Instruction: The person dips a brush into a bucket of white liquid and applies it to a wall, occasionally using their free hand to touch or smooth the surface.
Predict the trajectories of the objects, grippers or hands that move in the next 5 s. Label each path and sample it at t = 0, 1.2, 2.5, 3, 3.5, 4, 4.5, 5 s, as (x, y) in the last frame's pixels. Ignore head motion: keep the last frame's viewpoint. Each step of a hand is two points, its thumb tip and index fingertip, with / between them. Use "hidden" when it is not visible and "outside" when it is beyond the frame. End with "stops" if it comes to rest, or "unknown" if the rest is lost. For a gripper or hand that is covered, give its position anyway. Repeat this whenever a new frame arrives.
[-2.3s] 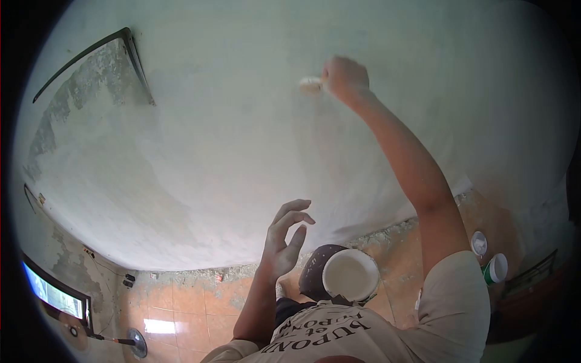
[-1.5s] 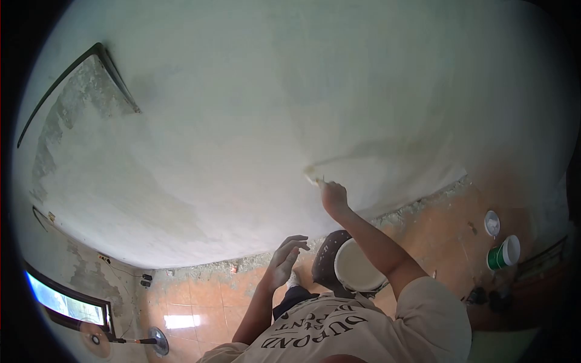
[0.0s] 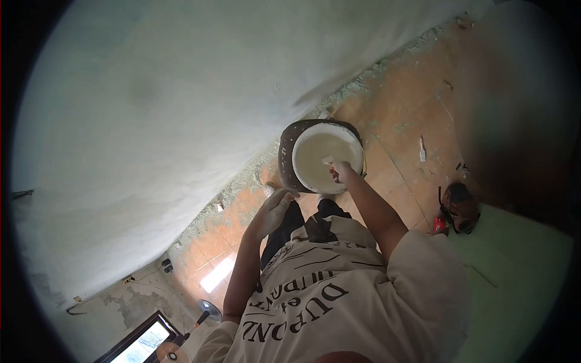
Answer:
paintbrush with yellow and red handle: (330, 163) (315, 170) (323, 166) (319, 152) (276, 115) (176, 70) (200, 107) (89, 42)
left hand: (289, 194)/(295, 196) (277, 198)/(286, 198) (294, 187)/(299, 188) (291, 177)/(298, 178) (255, 168)/(264, 166) (203, 172)/(213, 166) (195, 168)/(206, 163) (171, 165)/(183, 158)
right hand: (331, 163)/(330, 166) (316, 172)/(318, 172) (333, 179)/(333, 179) (327, 178)/(320, 166) (282, 127)/(276, 131) (183, 90)/(184, 81) (204, 112)/(211, 122) (88, 41)/(106, 55)

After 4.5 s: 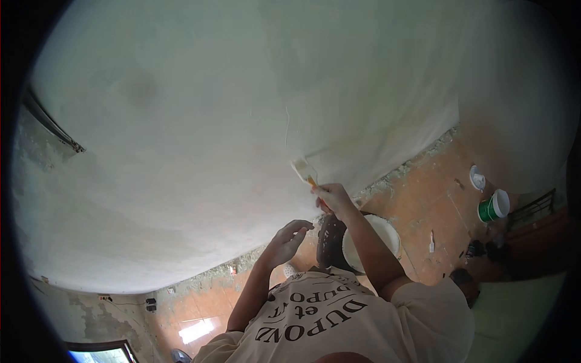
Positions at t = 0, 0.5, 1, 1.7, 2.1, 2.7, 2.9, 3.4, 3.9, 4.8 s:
paintbrush with yellow and red handle: (309, 178) (320, 76) (309, 167) (322, 78) (326, 162) (317, 94) (319, 165) (340, 63) (329, 167) (313, 171)
left hand: (305, 229)/(310, 227) (302, 220)/(309, 217) (299, 212)/(308, 211) (297, 217)/(307, 213) (296, 215)/(307, 212) (285, 220)/(298, 213) (282, 222)/(295, 216) (297, 225)/(308, 219) (309, 224)/(318, 221) (309, 237)/(315, 233)
right hand: (313, 184)/(314, 193) (330, 78)/(329, 103) (315, 169)/(313, 180) (329, 86)/(326, 109) (330, 158)/(328, 173) (323, 101)/(321, 121) (322, 159)/(324, 176) (351, 68)/(351, 94) (331, 166)/(329, 181) (313, 173)/(313, 184)

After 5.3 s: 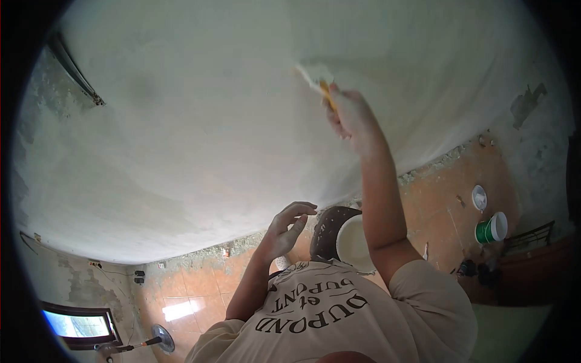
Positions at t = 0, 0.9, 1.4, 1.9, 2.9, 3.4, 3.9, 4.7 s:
paintbrush with yellow and red handle: (323, 86) (316, 180) (315, 149) (317, 193) (312, 187) (343, 88) (330, 102) outside
left hand: (307, 216)/(315, 213) (297, 215)/(305, 214) (289, 208)/(296, 209) (273, 217)/(280, 218) (278, 213)/(285, 214) (277, 205)/(287, 205) (258, 183)/(273, 177) (256, 178)/(272, 170)
right hand: (331, 88)/(326, 112) (317, 179)/(316, 192) (321, 149)/(317, 164) (319, 191)/(323, 200) (316, 185)/(318, 197) (349, 93)/(342, 105) (338, 123)/(337, 102) (369, 9)/(364, 6)

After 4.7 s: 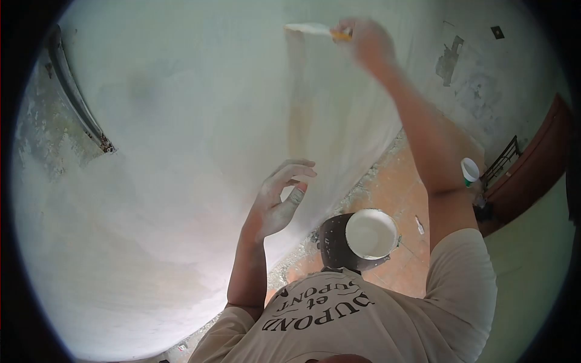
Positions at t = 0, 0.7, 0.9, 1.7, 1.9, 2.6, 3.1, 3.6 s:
paintbrush with yellow and red handle: (327, 33) (314, 40) outside (327, 135) (320, 72) (301, 74) (318, 152) (333, 34)
left hand: (307, 183)/(314, 174) (296, 163)/(303, 152) (297, 165)/(303, 156) (311, 177)/(314, 168) (316, 178)/(319, 170) (324, 170)/(326, 164) (338, 180)/(336, 175) (364, 179)/(362, 172)
right hand: (342, 39)/(336, 37) (332, 38)/(327, 36) outside (337, 129)/(333, 128) (335, 67)/(329, 60) (314, 77)/(312, 96) (321, 147)/(318, 158) (343, 43)/(338, 50)

